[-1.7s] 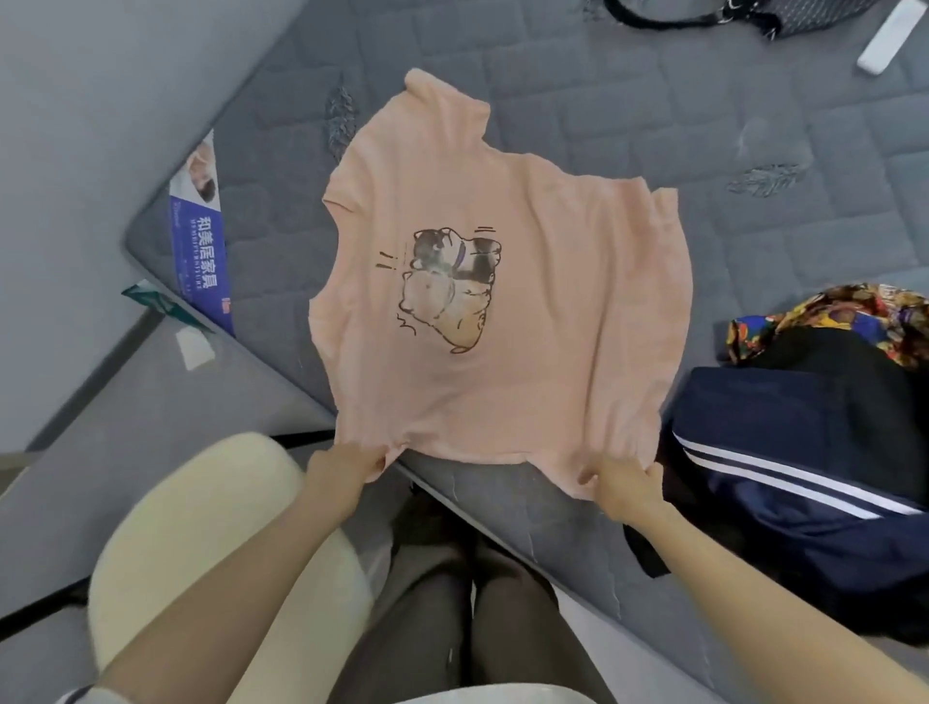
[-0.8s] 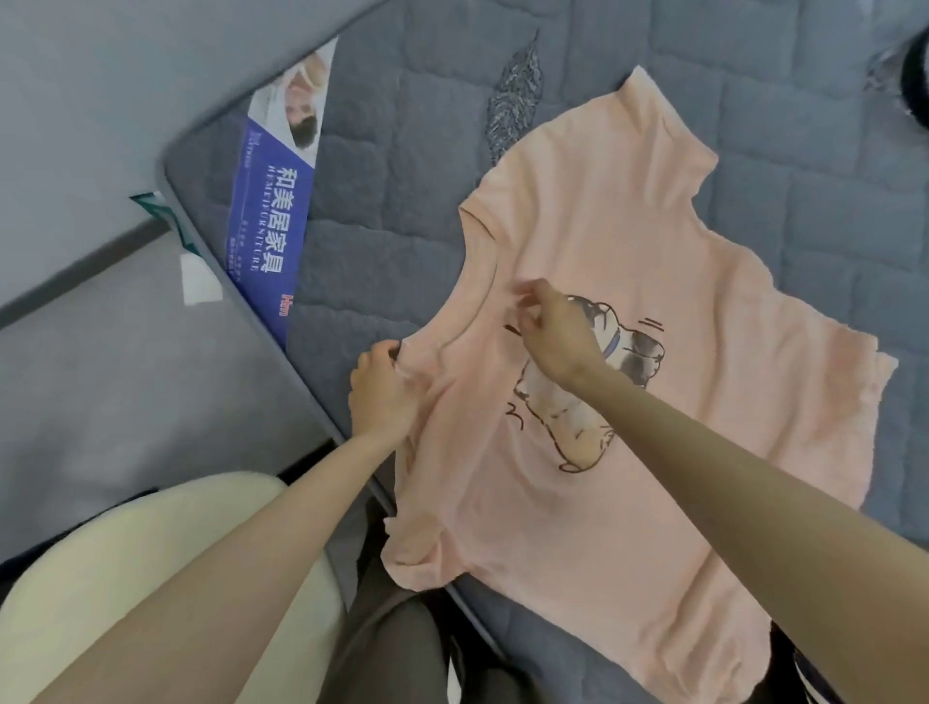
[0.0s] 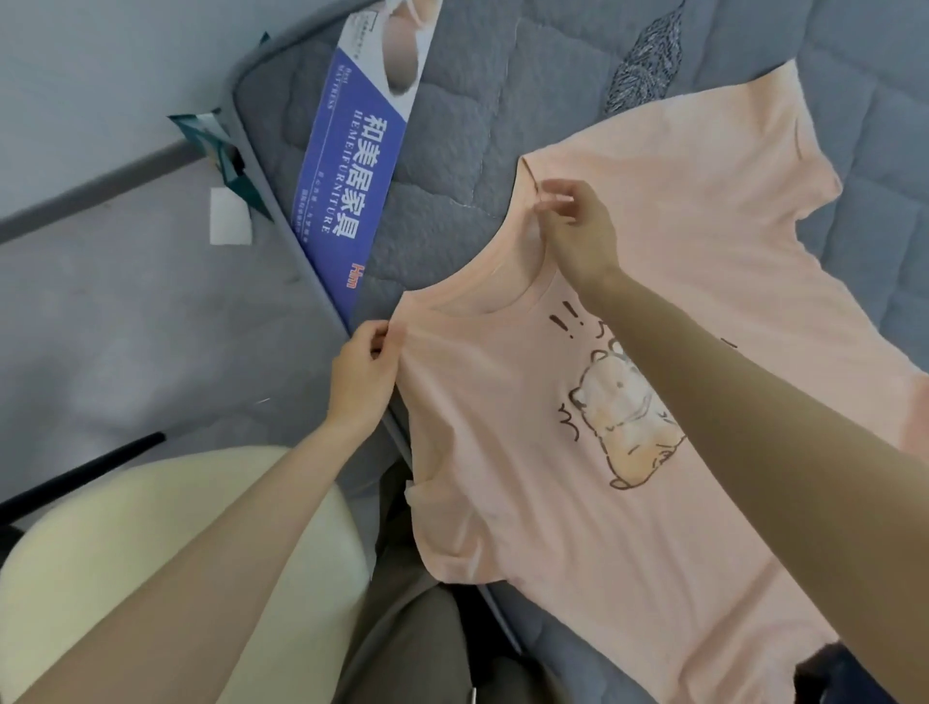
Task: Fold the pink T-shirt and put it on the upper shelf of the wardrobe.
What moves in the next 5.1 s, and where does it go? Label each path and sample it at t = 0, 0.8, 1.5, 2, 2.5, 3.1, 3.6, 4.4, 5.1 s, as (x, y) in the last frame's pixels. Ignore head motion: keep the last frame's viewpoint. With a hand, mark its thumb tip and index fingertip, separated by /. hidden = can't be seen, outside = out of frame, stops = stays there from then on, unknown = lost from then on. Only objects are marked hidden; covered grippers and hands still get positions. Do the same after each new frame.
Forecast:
pink T-shirt with cartoon print: (660, 399) (665, 453) (695, 527) (690, 449) (676, 453) (703, 459) (711, 395) (703, 435) (657, 415)
left hand: (400, 324)/(403, 338) (383, 537)/(387, 556) (400, 564)/(408, 545) (471, 468)/(438, 427) (399, 453)/(383, 444) (585, 338)/(599, 303) (708, 129)/(712, 79) (657, 215)/(697, 200) (482, 375)/(398, 293)
right hand: (545, 211)/(537, 191) (486, 611)/(460, 566) (546, 580)/(535, 584) (555, 530)/(582, 554) (552, 569)/(553, 589) (694, 424)/(690, 410) (792, 210)/(811, 204) (730, 308)/(731, 295) (539, 216)/(586, 179)

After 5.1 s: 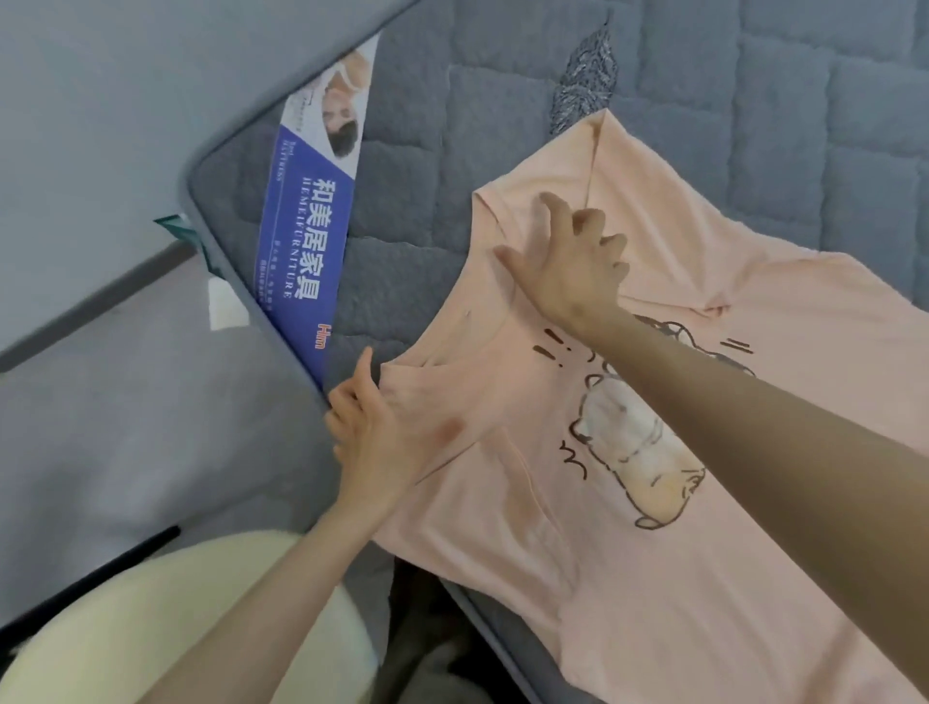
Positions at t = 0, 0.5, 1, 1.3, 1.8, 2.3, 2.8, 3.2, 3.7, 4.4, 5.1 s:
pink T-shirt with cartoon print: (668, 435) (650, 442) (776, 525) (799, 544) (801, 552) (774, 526) (800, 534) (801, 533) (746, 471) (763, 469) (778, 487)
left hand: (466, 420)/(365, 347) (468, 449)/(393, 362) (638, 567)/(652, 464) (819, 694)/(795, 579) (650, 521)/(618, 473) (678, 463)/(645, 437) (681, 443)/(666, 433) (681, 525)/(645, 509) (560, 421)/(535, 439) (817, 637)/(829, 542) (722, 530)/(673, 458)
right hand: (498, 244)/(542, 200) (494, 232)/(538, 201) (738, 300)/(743, 281) (918, 431)/(899, 434) (790, 397)/(791, 358) (894, 344)/(891, 369) outside (738, 326)/(793, 335) (737, 240)/(752, 254) (926, 396)/outside (848, 552)/(851, 571)

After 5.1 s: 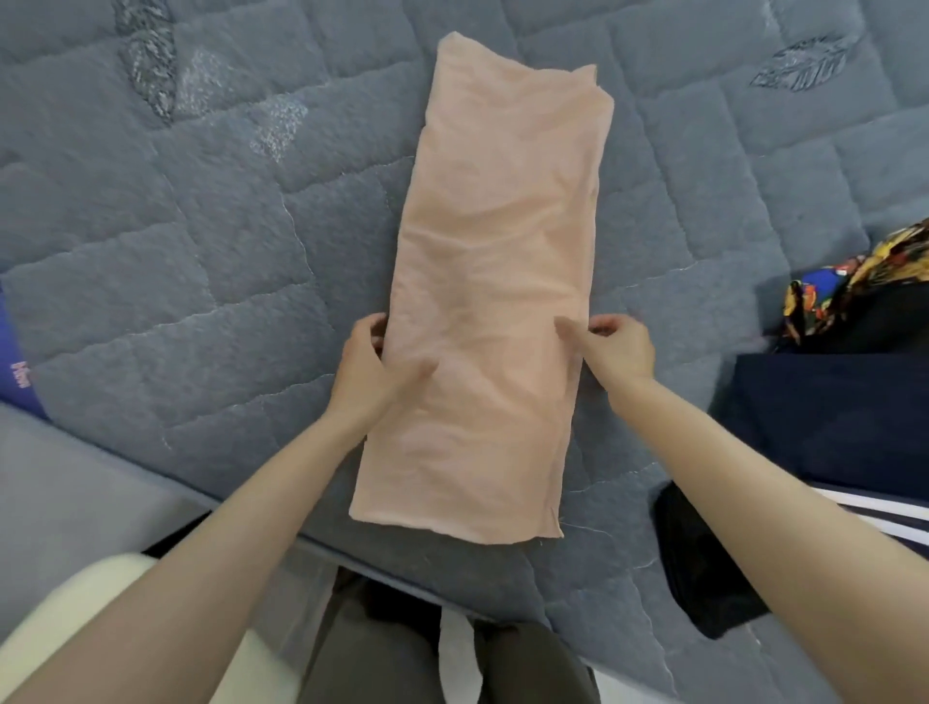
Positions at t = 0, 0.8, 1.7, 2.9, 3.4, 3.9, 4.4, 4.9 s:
pink T-shirt with cartoon print: (491, 298) (495, 242) (476, 414) (465, 473) (474, 507) outside outside hidden
left hand: (434, 355)/(389, 318) (403, 379)/(374, 363) (397, 312)/(356, 305) (397, 405)/(381, 429) (372, 472)/(371, 488) outside unknown
right hand: (557, 320)/(575, 334) (576, 409)/(565, 370) (625, 307)/(616, 298) (532, 446)/(559, 481) (547, 494)/(569, 510) outside unknown

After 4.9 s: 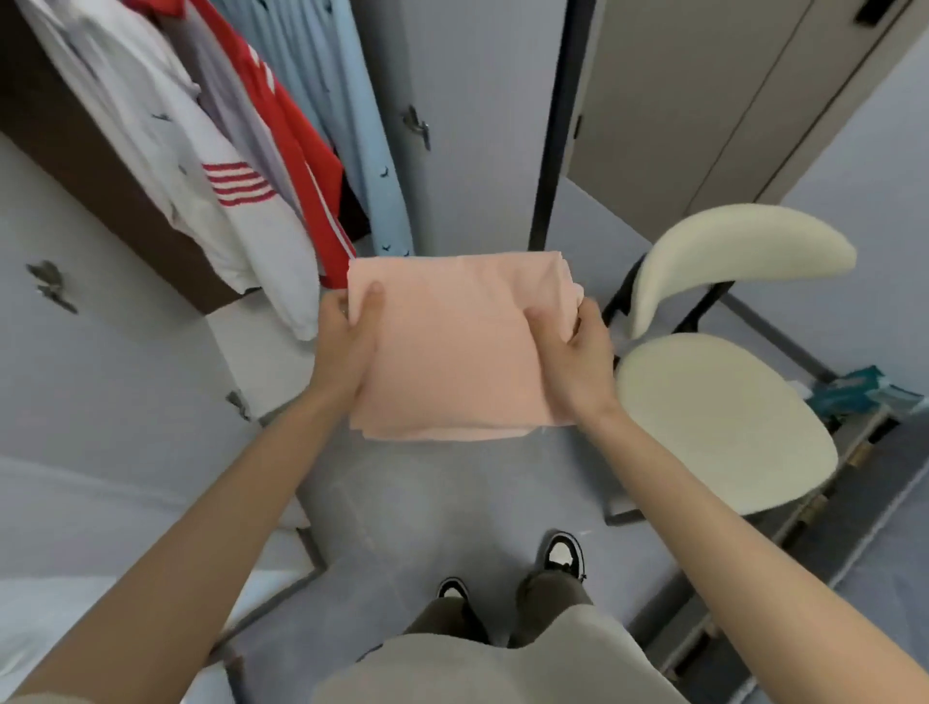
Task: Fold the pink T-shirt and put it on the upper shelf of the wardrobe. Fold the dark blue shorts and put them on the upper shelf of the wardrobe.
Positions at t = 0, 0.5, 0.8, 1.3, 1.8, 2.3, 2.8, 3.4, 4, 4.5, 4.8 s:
pink T-shirt with cartoon print: (457, 345) outside outside outside outside outside outside outside outside hidden hidden
left hand: (373, 282)/(360, 292) outside outside outside outside outside outside outside outside (595, 316)/(628, 264) (841, 592)/(901, 552)
right hand: (535, 308)/(551, 316) outside outside outside outside outside outside outside outside (705, 390)/(699, 364) outside

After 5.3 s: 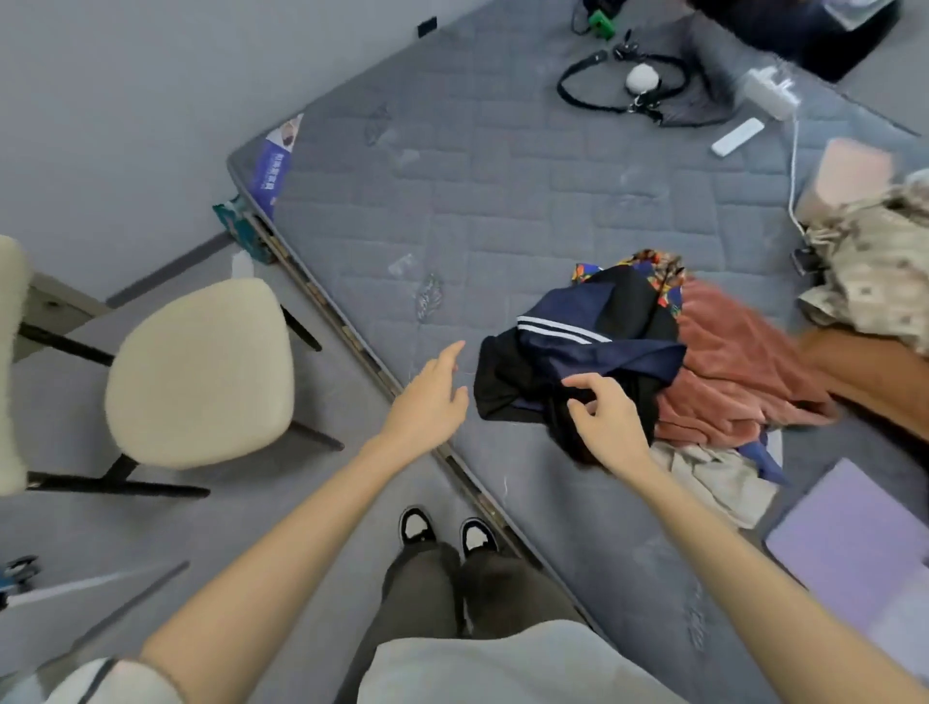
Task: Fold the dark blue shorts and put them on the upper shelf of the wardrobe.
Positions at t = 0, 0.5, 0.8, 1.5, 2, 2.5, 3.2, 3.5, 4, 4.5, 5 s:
dark blue shorts with white stripes: (588, 337) (588, 337) (585, 325) (527, 339) (553, 309) (454, 386) (95, 549) (11, 541) outside outside outside
left hand: (463, 383)/(457, 336) (532, 349)/(539, 312) (563, 355)/(571, 301) (499, 281)/(522, 270) (486, 354)/(473, 302) (383, 391)/(397, 405) outside outside outside outside outside
right hand: (572, 405)/(563, 385) (633, 375)/(639, 343) (638, 359)/(637, 348) (595, 345)/(612, 342) (579, 232)/(596, 256) (421, 212)/(414, 215) outside outside outside outside outside

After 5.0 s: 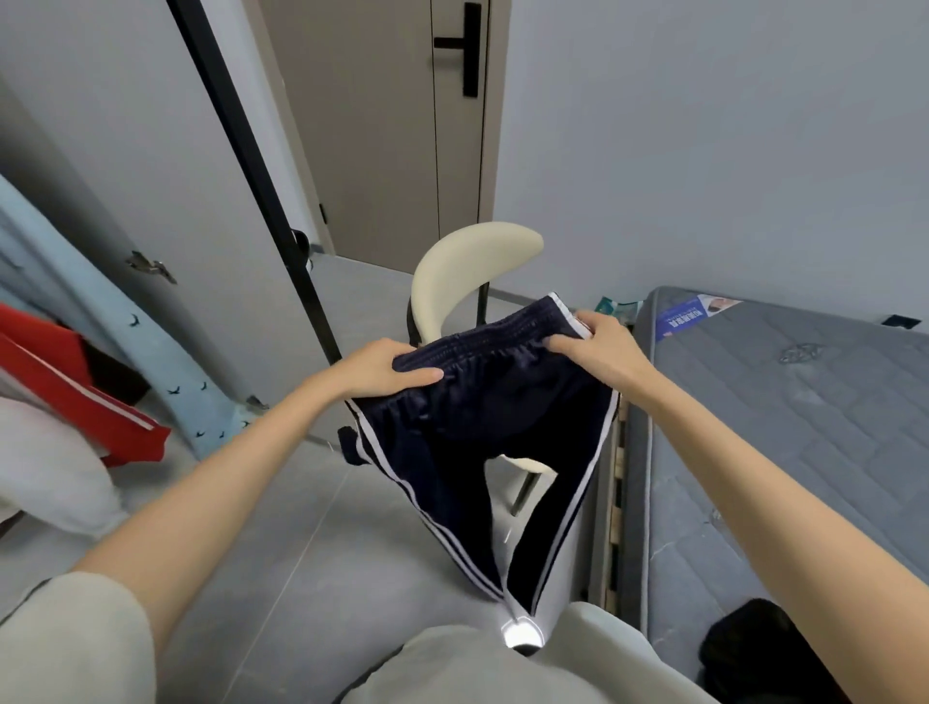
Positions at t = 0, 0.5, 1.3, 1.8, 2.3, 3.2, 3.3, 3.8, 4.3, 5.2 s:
dark blue shorts with white stripes: (486, 414) (449, 435) (449, 405) (477, 413) (542, 321) (561, 305) (557, 315) (543, 367) (542, 370) (543, 362)
left hand: (441, 371)/(424, 383) (432, 336)/(444, 336) (447, 351)/(454, 325) (480, 334)/(495, 315) (550, 250)/(550, 242) (566, 267)/(571, 260) (560, 280)/(567, 275) (522, 351)/(533, 353) (550, 349)/(556, 329) (546, 324)/(543, 318)
right hand: (545, 337)/(556, 344) (467, 367)/(474, 347) (493, 341)/(486, 318) (555, 351)/(569, 324) (610, 261)/(618, 249) (615, 271)/(621, 260) (609, 287)/(614, 277) (562, 375)/(564, 367) (564, 356)/(575, 339) (594, 347)/(602, 341)

